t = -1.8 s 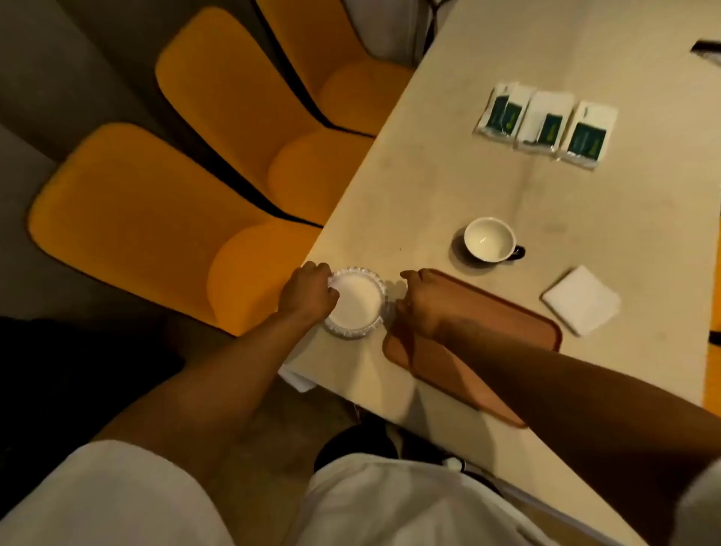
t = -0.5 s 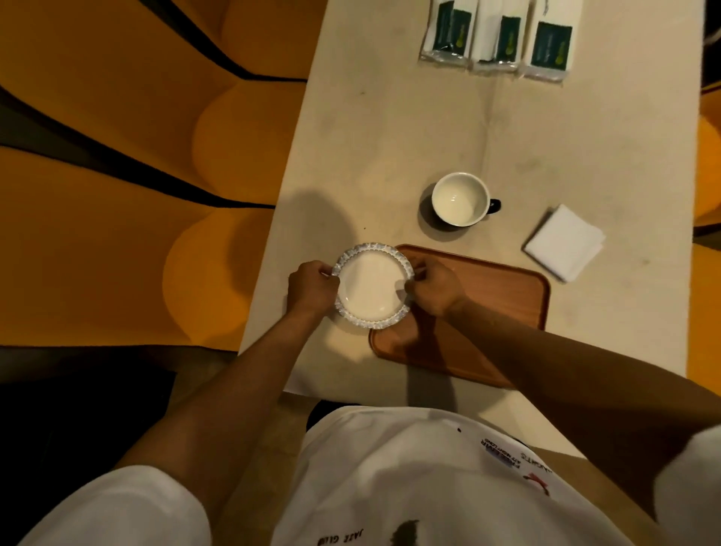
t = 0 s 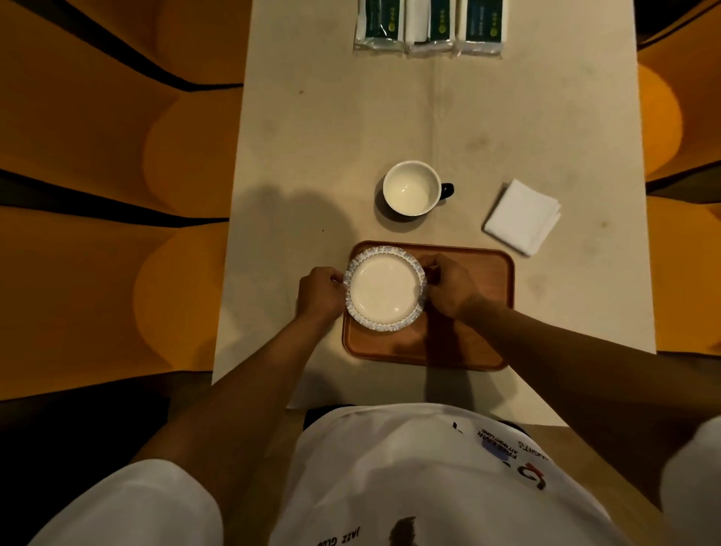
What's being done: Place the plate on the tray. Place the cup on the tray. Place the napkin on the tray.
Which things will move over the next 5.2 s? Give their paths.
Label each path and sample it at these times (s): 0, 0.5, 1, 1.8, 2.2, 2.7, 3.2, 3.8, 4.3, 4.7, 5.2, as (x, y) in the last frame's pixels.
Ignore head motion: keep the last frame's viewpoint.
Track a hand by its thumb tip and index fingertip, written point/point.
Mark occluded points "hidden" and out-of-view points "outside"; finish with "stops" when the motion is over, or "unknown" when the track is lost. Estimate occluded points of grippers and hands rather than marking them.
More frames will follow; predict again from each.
white plate with patterned rim: (385, 288) (388, 293) (384, 293) (392, 301) stops
black cup with white inside: (411, 189) (411, 189) (411, 189) (412, 189) (418, 189) (455, 243) (456, 273) stops
left hand: (340, 287)/(346, 285) (341, 288)/(348, 288) (341, 290)/(343, 288) (372, 149)/(395, 171) (377, 140)/(401, 170) (410, 196)/(437, 227) (420, 226)/(444, 253) (446, 225)/(442, 239) (511, 218)/(501, 212) (511, 209)/(493, 214) (506, 214)/(500, 216)
right hand: (423, 289)/(420, 269) (422, 295)/(421, 274) (420, 297)/(417, 277) (457, 157)/(434, 173) (463, 156)/(436, 178) (506, 215)/(478, 233) (508, 248)/(477, 257) (517, 259)/(508, 251) (560, 239)/(552, 253) (549, 223)/(544, 241) (545, 224)/(541, 236)

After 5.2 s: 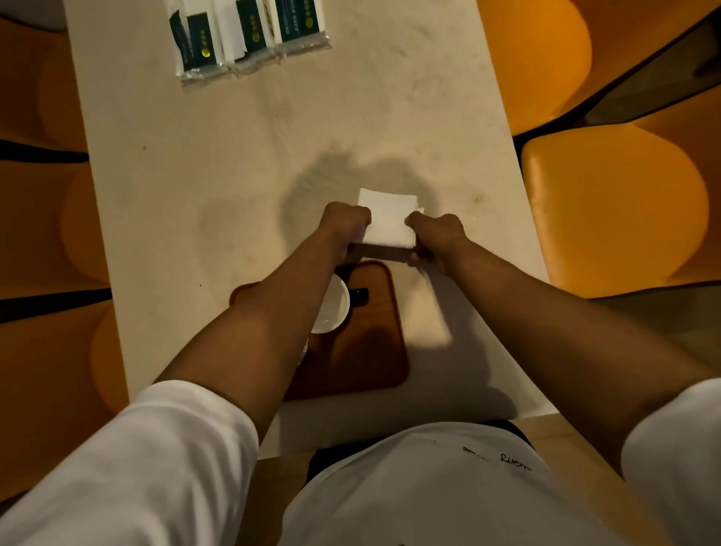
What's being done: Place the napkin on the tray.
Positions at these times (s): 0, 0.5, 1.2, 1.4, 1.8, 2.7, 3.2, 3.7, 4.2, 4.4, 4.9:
folded white napkin: (388, 218) (386, 224) (351, 375) (350, 394) (353, 374) (353, 354) (353, 365) stops
left hand: (367, 220)/(365, 222) (360, 217)/(363, 220) (322, 375)/(327, 365) (321, 403)/(330, 387) (329, 391)/(333, 369) (329, 369)/(329, 353) (330, 383)/(329, 348) (344, 379)/(337, 336) (346, 381)/(341, 334) (344, 378)/(338, 343) (294, 378)/(286, 361)
right hand: (407, 220)/(413, 231) (410, 223)/(408, 228) (377, 358)/(377, 361) (379, 385)/(381, 384) (383, 370)/(388, 369) (381, 343)/(384, 342) (375, 363)/(379, 326) (375, 385)/(375, 336) (372, 381)/(373, 335) (365, 380)/(368, 338) (337, 378)/(340, 361)

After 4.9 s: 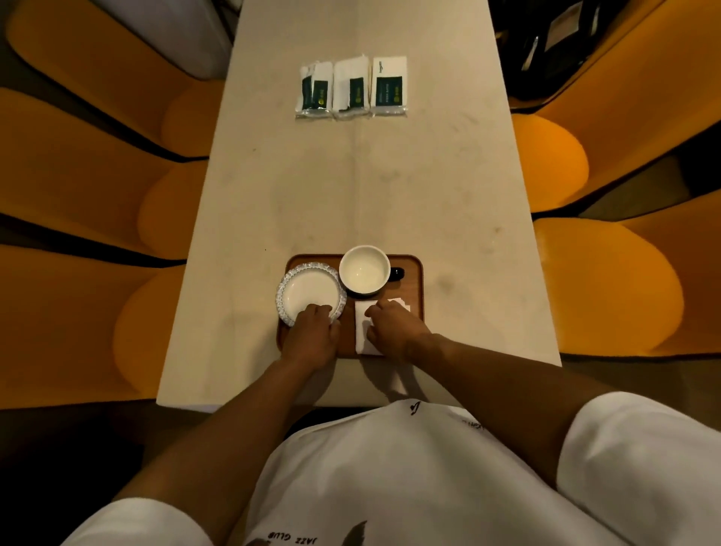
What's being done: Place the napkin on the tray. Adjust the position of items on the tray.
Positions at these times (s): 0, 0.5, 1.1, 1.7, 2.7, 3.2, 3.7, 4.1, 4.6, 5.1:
white plate with patterned rim: (311, 293) (309, 296) (310, 297) (306, 306) (300, 306) stops
black cup with white inside: (365, 270) (365, 270) (365, 270) (365, 270) (364, 269) (366, 269) (383, 268) (395, 268) stops
left hand: (333, 321)/(327, 311) (285, 321)/(281, 317) (277, 301)/(276, 293) (272, 311)/(275, 302) (337, 262)/(343, 267) (333, 258)/(347, 266) (350, 251)/(363, 265) (362, 251)/(375, 264) (356, 276)/(362, 284) (357, 343)/(376, 318)
right hand: (369, 328)/(372, 320) (333, 330)/(335, 317) (340, 304)/(345, 306) (338, 321)/(343, 321) (403, 261)/(391, 258) (397, 255)/(384, 255) (416, 255)/(403, 255) (427, 256)/(413, 255) (434, 279)/(439, 275) (395, 336)/(403, 325)

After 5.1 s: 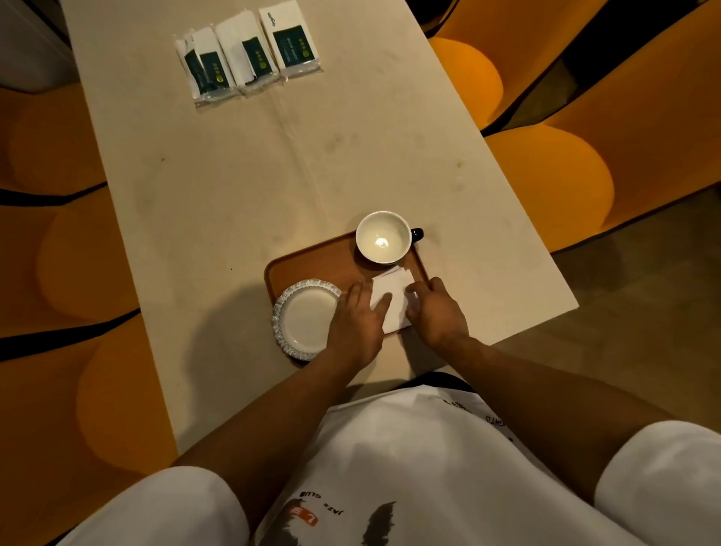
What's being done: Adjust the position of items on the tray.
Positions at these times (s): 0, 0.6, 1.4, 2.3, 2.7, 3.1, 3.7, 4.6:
left hand: (376, 326)/(384, 294) (385, 320)/(382, 288) (377, 313)/(370, 296) (368, 313)/(356, 285) (375, 311)/(363, 286) (375, 309)/(364, 285) (370, 312)/(353, 286) (351, 249)/(344, 234)
right hand: (410, 305)/(411, 290) (406, 303)/(403, 286) (406, 297)/(391, 279) (407, 306)/(396, 273) (411, 298)/(400, 271) (412, 298)/(405, 270) (407, 298)/(408, 277) (399, 232)/(387, 220)

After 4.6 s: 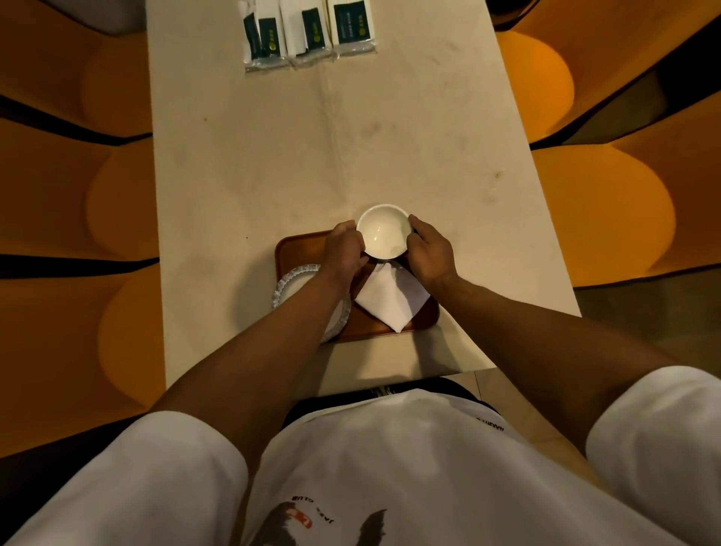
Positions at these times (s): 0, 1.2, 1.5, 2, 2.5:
black cup with white inside: (384, 232) (347, 242) stops
left hand: (360, 242)/(358, 225) (381, 319)/(383, 298) (385, 318)/(387, 298) (363, 315)/(359, 297) (326, 340)/(305, 310)
right hand: (413, 235)/(404, 220) (411, 308)/(409, 281) (413, 310)/(415, 281) (409, 306)/(409, 288) (340, 325)/(356, 287)

